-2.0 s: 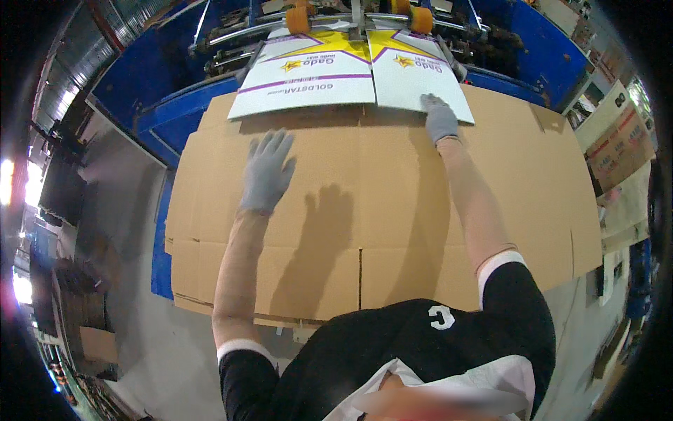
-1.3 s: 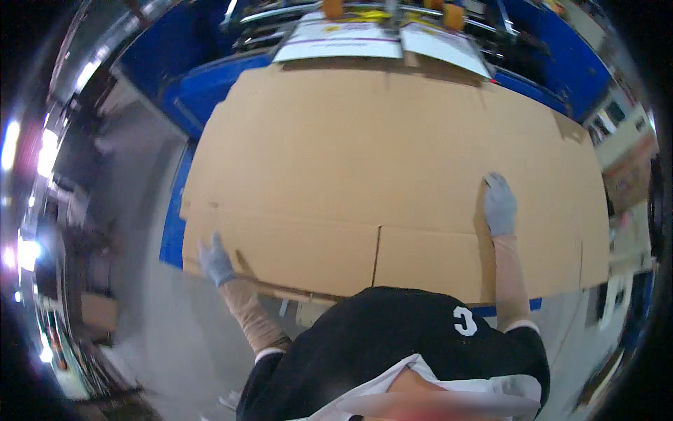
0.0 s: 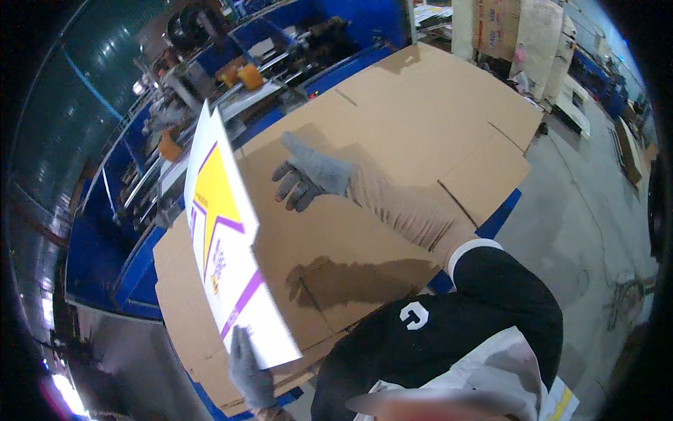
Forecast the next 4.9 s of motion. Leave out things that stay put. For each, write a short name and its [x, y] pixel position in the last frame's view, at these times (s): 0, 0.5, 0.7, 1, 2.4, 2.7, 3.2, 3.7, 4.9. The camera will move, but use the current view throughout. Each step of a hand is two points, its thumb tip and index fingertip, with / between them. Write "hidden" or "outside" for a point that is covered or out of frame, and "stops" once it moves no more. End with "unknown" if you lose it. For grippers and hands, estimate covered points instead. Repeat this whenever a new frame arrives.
printed cardboard box blank: [352, 195] [320, 223] [298, 226] [288, 227] [280, 228] [275, 227] [284, 217] [284, 219] [288, 211]
left hand: [253, 351]/[239, 329] [267, 342]/[253, 330] [196, 351]/[186, 348] [172, 348]/[163, 345] [266, 331]/[264, 310] [267, 319]/[254, 302] [246, 184]/[252, 187] [254, 197]/[257, 201] [263, 202]/[267, 204]
right hand: [287, 138]/[278, 184] [292, 179]/[278, 193] [451, 164]/[452, 158] [521, 184]/[511, 181] [362, 277]/[340, 271] [352, 245]/[339, 229] [316, 132]/[322, 132] [302, 123]/[313, 134] [336, 162]/[354, 176]

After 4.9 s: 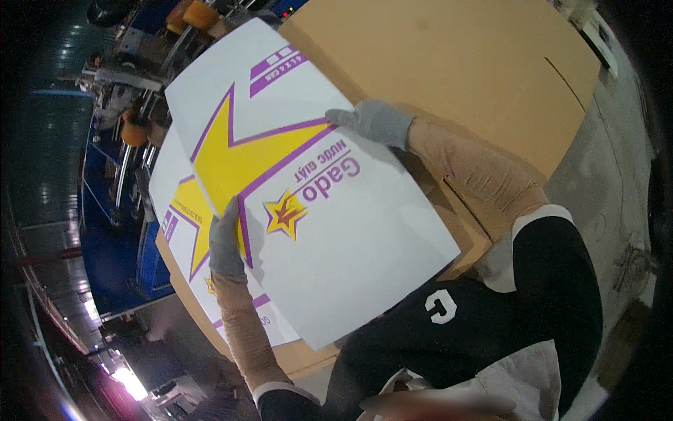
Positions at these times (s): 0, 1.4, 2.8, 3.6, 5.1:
printed cardboard box blank: [273, 195] [252, 223] [253, 248] [253, 248] hidden
printed cardboard box blank: [436, 84] [436, 84] [436, 84] [436, 84] [435, 419]
left hand: [235, 200]/[243, 196] [314, 325]/[278, 310] [323, 409]/[315, 414] outside outside
right hand: [327, 119]/[358, 128] [414, 277]/[382, 245] [451, 279]/[455, 264] [478, 356]/[481, 344] [421, 409]/[401, 400]

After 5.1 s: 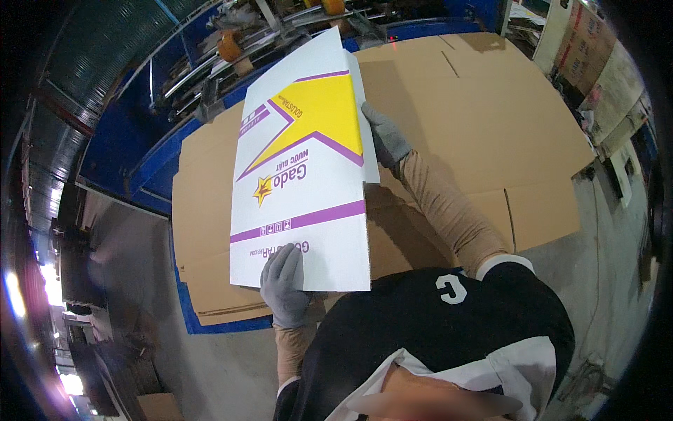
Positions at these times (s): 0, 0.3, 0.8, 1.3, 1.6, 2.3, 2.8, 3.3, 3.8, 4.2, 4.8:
printed cardboard box blank: [384, 174] [369, 166] [354, 166] [347, 171] [357, 165] [337, 147] [332, 138] [331, 132] [330, 150] [318, 158] [318, 158]
left hand: [300, 267]/[294, 248] [254, 262]/[243, 248] [221, 265]/[209, 251] [227, 266]/[214, 252] [295, 252]/[302, 228] [299, 237]/[310, 217] [291, 222]/[299, 206] [291, 217]/[300, 198] [296, 282]/[292, 266] [258, 402]/[247, 407] [244, 406]/[242, 399]
right hand: [366, 101]/[346, 109] [500, 163]/[499, 160] [567, 203]/[560, 193] [506, 194]/[515, 183] [474, 156]/[477, 138] [420, 193]/[406, 181] [413, 183]/[399, 174] [411, 181]/[396, 170] [430, 155]/[416, 140] [490, 241]/[490, 229] [498, 326]/[502, 316]

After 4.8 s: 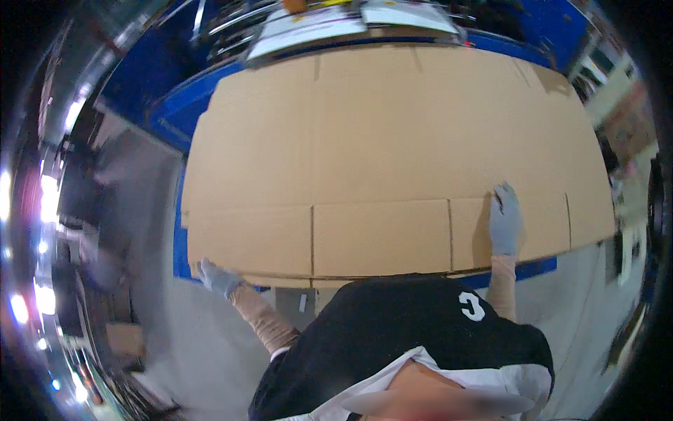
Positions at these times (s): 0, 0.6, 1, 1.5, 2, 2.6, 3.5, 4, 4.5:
printed cardboard box blank: [379, 163] [372, 165] [364, 155] [399, 109] [422, 164] [399, 159] [397, 141] [384, 148] [383, 146]
left hand: [205, 259]/[206, 254] [210, 262]/[210, 252] [238, 237]/[234, 226] [353, 242]/[359, 219] [323, 253]/[321, 230] [231, 226]/[226, 205] [323, 244]/[338, 227] [337, 260]/[337, 233] [236, 153]/[230, 164]
right hand: [496, 198]/[499, 188] [473, 179]/[471, 167] [499, 150]/[477, 145] [450, 73]/[419, 80] [534, 161]/[527, 157] [583, 261]/[590, 257] [442, 237]/[433, 214] [427, 265]/[418, 239] [424, 268]/[410, 243]

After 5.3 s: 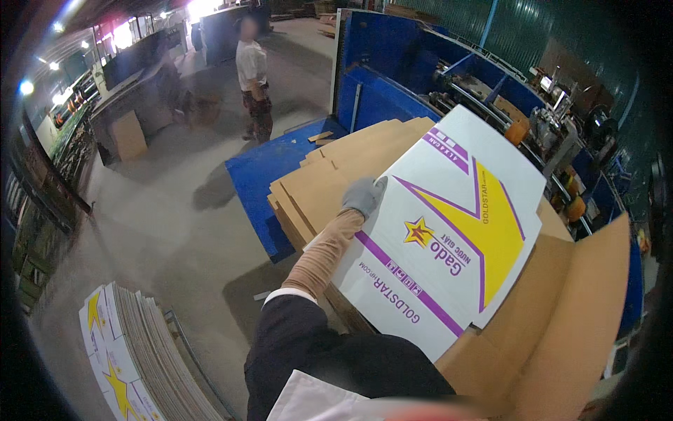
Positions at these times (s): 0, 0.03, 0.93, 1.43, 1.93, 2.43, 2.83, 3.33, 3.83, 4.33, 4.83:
printed cardboard box blank: [500, 263] [499, 262] [530, 214] [549, 256] [558, 245] [560, 244] [552, 249] [544, 249] [550, 238] [562, 243] [534, 252]
left hand: [385, 179]/[373, 189] [385, 177]/[373, 187] [411, 179]/[406, 182] [456, 154]/[456, 149] [509, 82]/[496, 93] [521, 48]/[502, 61] [503, 77]/[494, 80] [476, 114]/[466, 120] [455, 170]/[445, 181] [534, 51]/[515, 58] [504, 62]/[477, 67]
right hand: [532, 392]/[557, 385] [536, 390]/[560, 383] [571, 298]/[588, 303] [565, 340]/[575, 337] [554, 319]/[576, 315] [527, 326]/[552, 323] [530, 315]/[557, 312] [560, 296]/[576, 289] [576, 285]/[591, 280] [561, 309]/[575, 300] [599, 259]/[594, 238]

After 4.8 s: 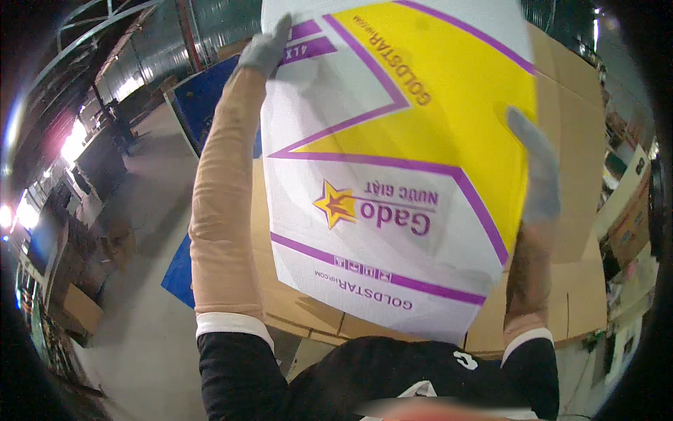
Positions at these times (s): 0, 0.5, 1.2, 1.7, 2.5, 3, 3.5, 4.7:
printed cardboard box blank: [442, 174] [420, 231] [448, 267] [438, 259] [460, 246] [438, 232] [432, 238] [423, 294]
left hand: [288, 26]/[276, 51] [344, 336]/[346, 292] [307, 288]/[312, 269] [234, 263]/[230, 254] [246, 248]/[242, 240] [336, 291]/[356, 276] [334, 290]/[357, 273] [203, 408]/[188, 401]
right hand: [520, 123]/[496, 106] [440, 177]/[444, 174] [553, 321]/[563, 330] [553, 339]/[560, 341] [550, 336]/[560, 329] [469, 305]/[465, 285] [453, 308]/[449, 289] [464, 398]/[468, 391]

